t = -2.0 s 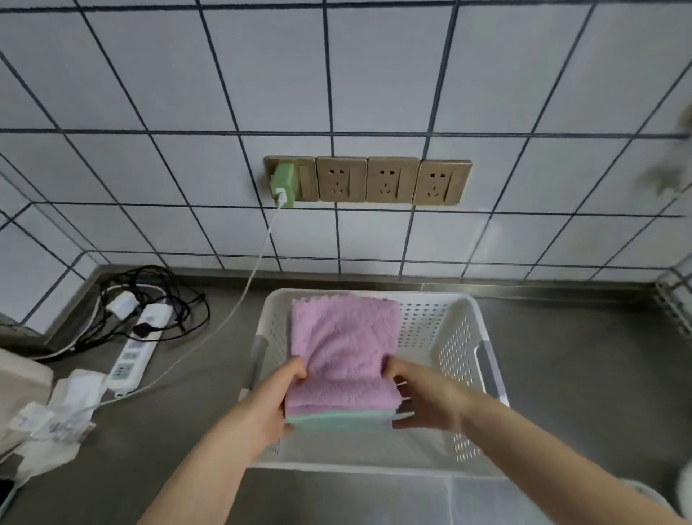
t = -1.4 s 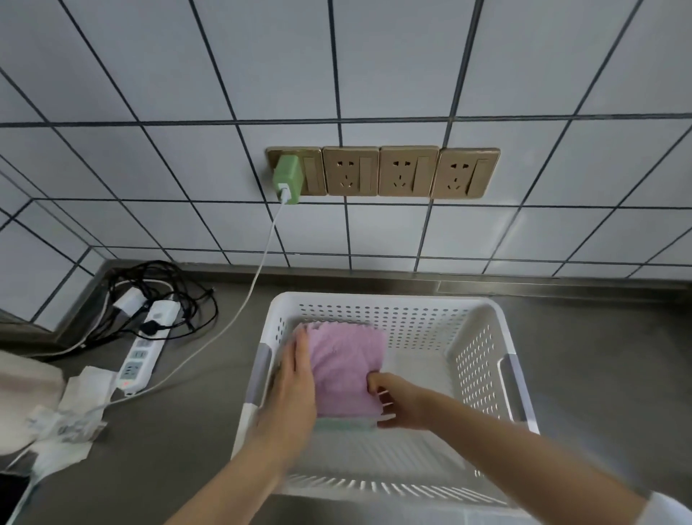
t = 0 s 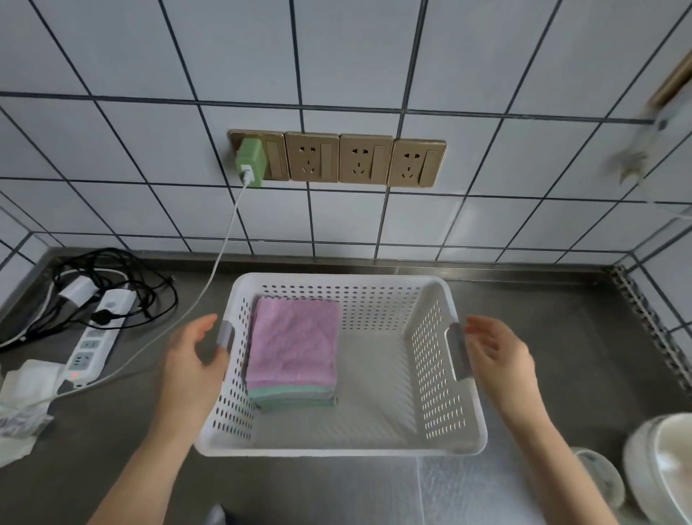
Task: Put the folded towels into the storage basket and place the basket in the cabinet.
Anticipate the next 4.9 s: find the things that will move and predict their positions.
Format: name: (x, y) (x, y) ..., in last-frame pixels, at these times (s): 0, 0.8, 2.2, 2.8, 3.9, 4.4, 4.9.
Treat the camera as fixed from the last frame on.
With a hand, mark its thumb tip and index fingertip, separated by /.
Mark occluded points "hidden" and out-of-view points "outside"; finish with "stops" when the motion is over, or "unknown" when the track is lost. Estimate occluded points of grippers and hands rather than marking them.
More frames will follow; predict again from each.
stack of folded pink and green towels: (294, 350) (249, 382) outside hidden hidden hidden hidden
white perforated storage basket: (348, 366) (282, 415) hidden hidden hidden hidden hidden
left hand: (220, 345)/(216, 314) (159, 388)/(166, 389) unknown
right hand: (471, 333)/(464, 319) (419, 341)/(419, 318) outside unknown

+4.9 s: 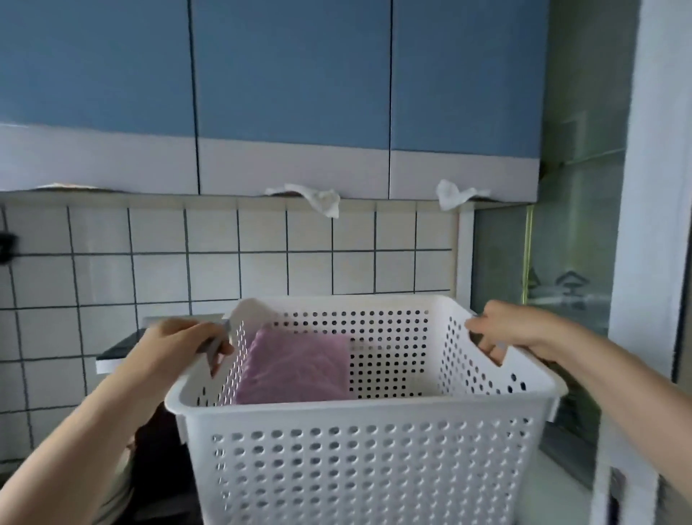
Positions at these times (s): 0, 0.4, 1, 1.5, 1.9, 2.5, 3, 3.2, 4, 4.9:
stack of folded pink and green towels: (296, 371) (313, 261) (353, 251) (348, 266) (326, 252) (285, 239) hidden hidden hidden hidden
white perforated storage basket: (365, 417) (383, 302) (407, 294) (397, 306) (389, 301) (351, 297) (374, 222) (363, 140) (383, 86) (355, 90)
blue cabinet door with pale bottom strip: (292, 92) (292, 92) (292, 92) (292, 17) outside outside outside stops
left hand: (228, 328)/(231, 348) (251, 238)/(250, 253) (304, 202)/(313, 182) (300, 187)/(284, 179) (200, 181)/(189, 165) (142, 198)/(120, 174) (256, 213)/(242, 202) (237, 119)/(214, 119) (273, 49)/(260, 32) (384, 166)/(331, 76)
right hand: (469, 326)/(478, 335) (480, 243)/(490, 246) (510, 230)/(521, 226) (493, 236)/(508, 228) (476, 222)/(476, 221) (442, 215)/(449, 218) (458, 154)/(466, 158) (480, 102)/(487, 107) (511, 62)/(449, 96) (425, 144)/(430, 152)

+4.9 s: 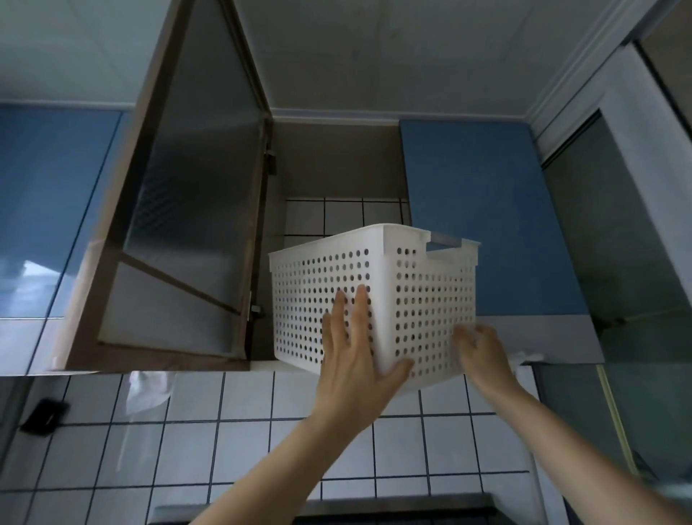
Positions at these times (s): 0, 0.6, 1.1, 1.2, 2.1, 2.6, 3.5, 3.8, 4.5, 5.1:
white perforated storage basket: (373, 308) (343, 298) (315, 313) (315, 313) (302, 310) (302, 310) (302, 310) hidden hidden hidden
blue cabinet door with pale bottom strip: (178, 200) (178, 200) (178, 200) (178, 200) (178, 200) (178, 200) (244, 199) (300, 210) (327, 244) (324, 247)
left hand: (414, 358)/(355, 285) (314, 330)/(298, 294) (318, 350)/(307, 313) (315, 348)/(307, 314) (299, 380)/(293, 351) (148, 432)/(148, 420) (221, 372)/(228, 363) (288, 373)/(291, 351) (344, 382)/(357, 357) (344, 379)/(357, 357)
right hand: (455, 323)/(463, 328) (401, 322)/(401, 322) (354, 331)/(365, 333) (352, 332)/(362, 335) (347, 356)/(349, 339) (208, 368)/(204, 330) (222, 324)/(231, 297) (355, 308)/(360, 308) (412, 360)/(415, 336) (412, 362)/(414, 335)

